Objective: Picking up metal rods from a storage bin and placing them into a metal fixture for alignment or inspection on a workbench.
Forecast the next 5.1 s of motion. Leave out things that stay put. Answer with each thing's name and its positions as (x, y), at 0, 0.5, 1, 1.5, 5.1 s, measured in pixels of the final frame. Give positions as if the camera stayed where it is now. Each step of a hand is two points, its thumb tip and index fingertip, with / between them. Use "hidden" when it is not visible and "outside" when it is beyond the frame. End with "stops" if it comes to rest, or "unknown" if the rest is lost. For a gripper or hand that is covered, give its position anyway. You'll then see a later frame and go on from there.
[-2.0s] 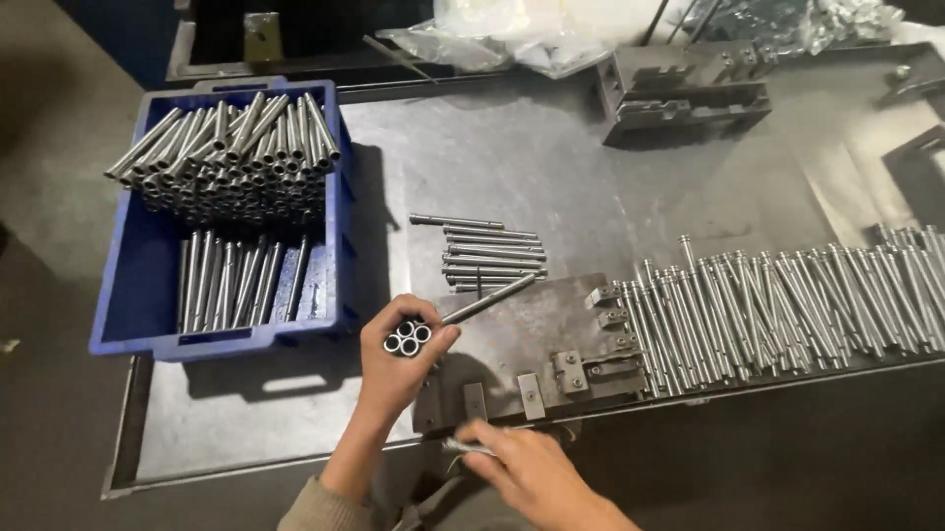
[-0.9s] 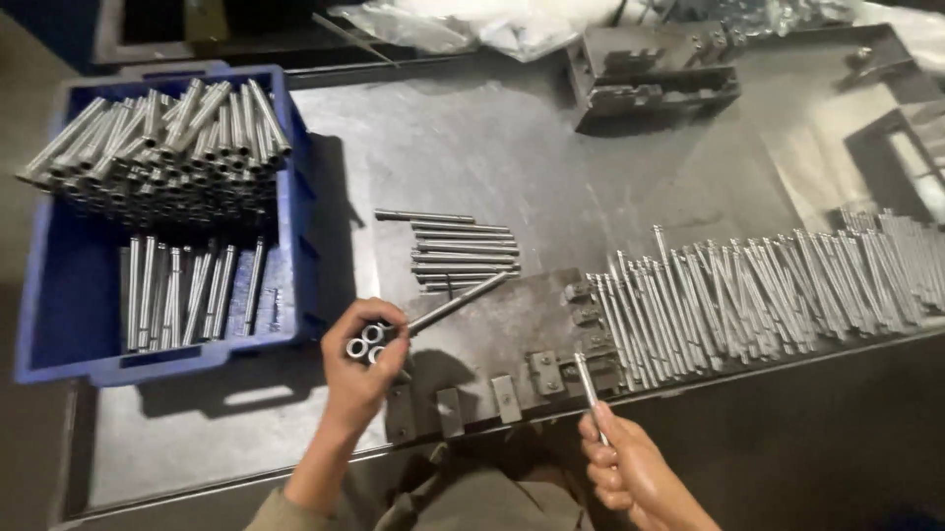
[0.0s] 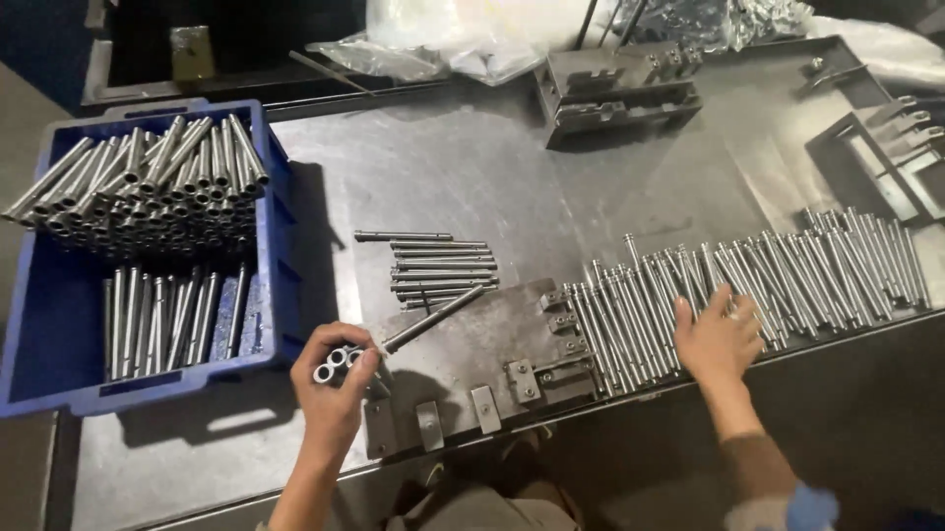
steel tube: hidden (433, 438) (465, 395) (600, 395) hidden
left hand: (373, 346)/(367, 344) (371, 358)/(377, 361) (369, 356)/(370, 356) (370, 358)/(386, 358) (371, 345)/(378, 341)
right hand: (684, 300)/(728, 286) (437, 433)/(436, 426) (428, 433)/(411, 428) (609, 418)/(590, 434) (432, 416)/(429, 418)

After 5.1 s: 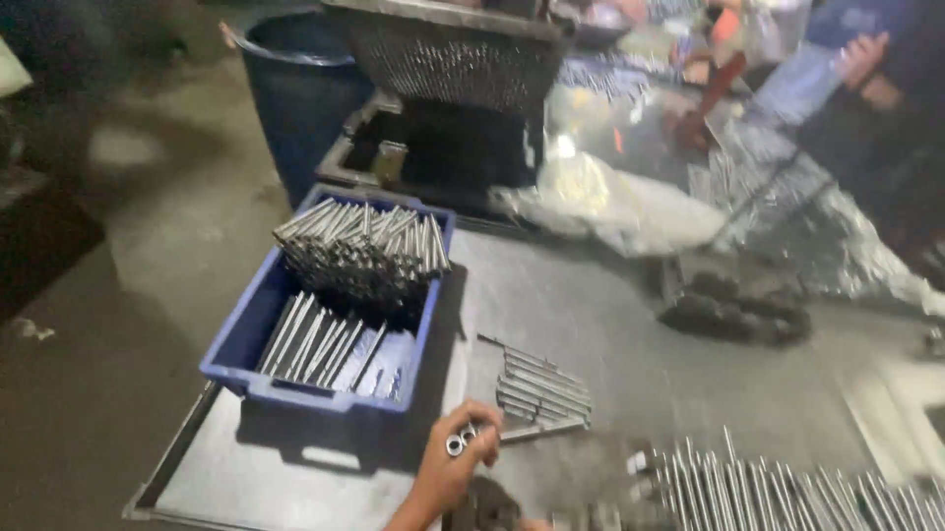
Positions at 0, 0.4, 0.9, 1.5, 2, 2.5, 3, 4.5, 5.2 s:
bunch of steel tubes: (462, 440) (460, 431) (467, 431) (467, 426) (499, 441) (475, 442) (488, 440) (501, 452) (486, 431)
steel tube: hidden outside outside (775, 527) hidden hidden hidden hidden hidden
steel tube: hidden hidden hidden hidden (553, 452) outside outside hidden hidden
steel tube: hidden hidden hidden hidden hidden hidden hidden (572, 454) (559, 523)
left hand: (495, 419)/(501, 419) (487, 417)/(491, 425) (491, 417)/(494, 423) (492, 424)/(482, 396) (522, 435)/(526, 442) (504, 425)/(511, 433) (494, 435)/(509, 449) (535, 447)/(549, 419) (491, 414)/(498, 441)
right hand: (495, 521)/(494, 522) outside outside outside (540, 455)/(529, 465) outside/(502, 526) outside (536, 457)/(520, 453) outside/(485, 512)

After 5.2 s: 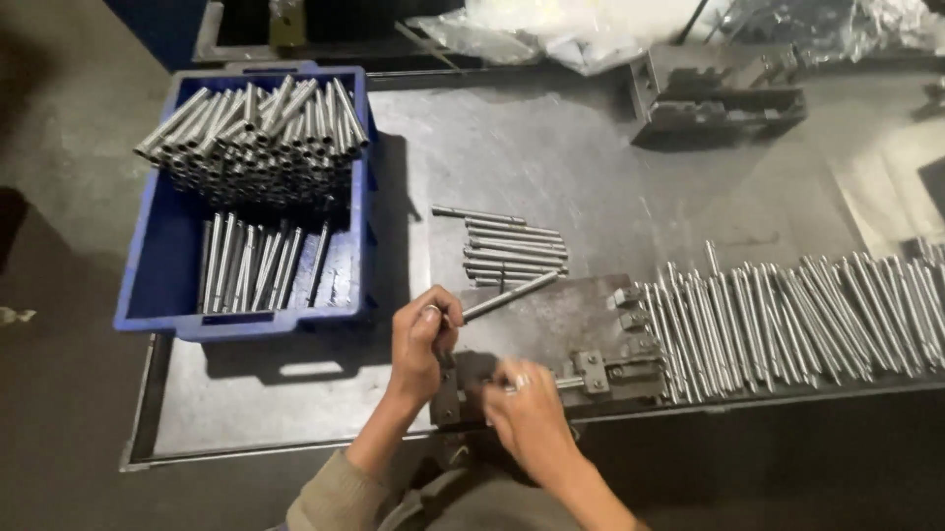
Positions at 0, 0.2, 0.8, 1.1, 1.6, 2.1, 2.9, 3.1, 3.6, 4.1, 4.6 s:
steel tube: (532, 386) (525, 447) (640, 409) (630, 402) (626, 409) (609, 387) (590, 359) (508, 238) (509, 251) stops
steel tube: hidden hidden hidden hidden hidden hidden hidden hidden (506, 333) (521, 403) (535, 457)
steel tube: hidden hidden hidden hidden hidden hidden hidden hidden (441, 312) (411, 302) (409, 323)
left hand: (433, 307)/(452, 329) (429, 314)/(445, 334) (437, 317)/(450, 339) (442, 315)/(454, 333) (435, 313)/(449, 330) (435, 322)/(452, 303) (432, 318)/(460, 308) (438, 311)/(467, 302) (432, 300)/(476, 288) (399, 287)/(440, 301) (397, 296)/(439, 310)
right hand: (479, 404)/(465, 389) (485, 450)/(473, 437) (636, 398)/(625, 433) (628, 396)/(627, 437) (630, 389)/(637, 432) (618, 398)/(605, 414) (585, 375)/(585, 363) (514, 245)/(509, 233) (484, 345)/(482, 358) (482, 411)/(473, 399) (501, 452)/(491, 438)

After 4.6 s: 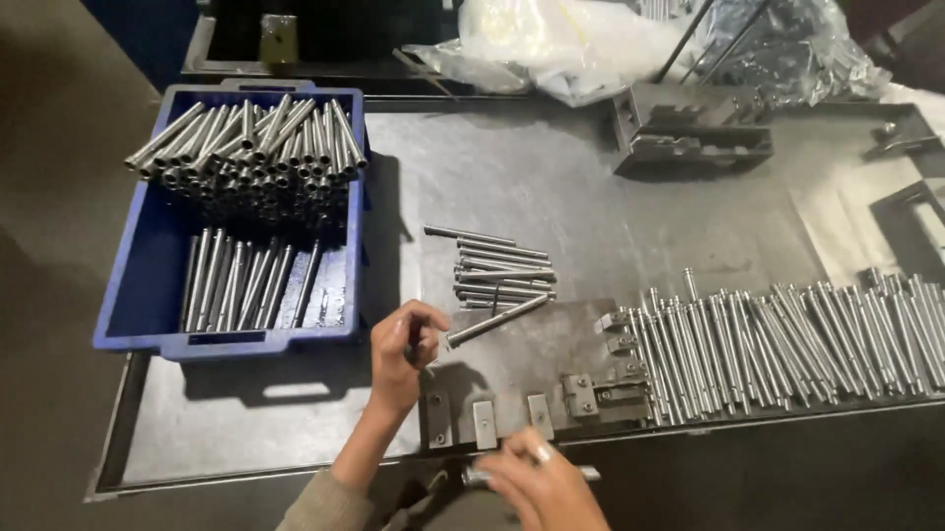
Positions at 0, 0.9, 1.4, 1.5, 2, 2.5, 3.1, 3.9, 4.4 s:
steel tube: (532, 475) (641, 419) (738, 340) hidden hidden hidden hidden hidden hidden
steel tube: (413, 338) (435, 344) (426, 354) (436, 352) (461, 454) (516, 425) (529, 445) (627, 442) (656, 401)
left hand: (404, 312)/(443, 326) (434, 331)/(461, 346) (426, 335)/(454, 343) (431, 333)/(458, 345) (396, 426)/(432, 342) (450, 363)/(472, 359) (456, 350)/(485, 356) (465, 352)/(488, 358) (467, 354)/(486, 358)
right hand: (497, 470)/(489, 455) (645, 430)/(635, 466) (703, 356)/(730, 349) (700, 346)/(730, 333) (464, 461)/(458, 446) (483, 432)/(471, 424) (480, 462)/(473, 454) (619, 405)/(613, 438) (663, 396)/(652, 426)

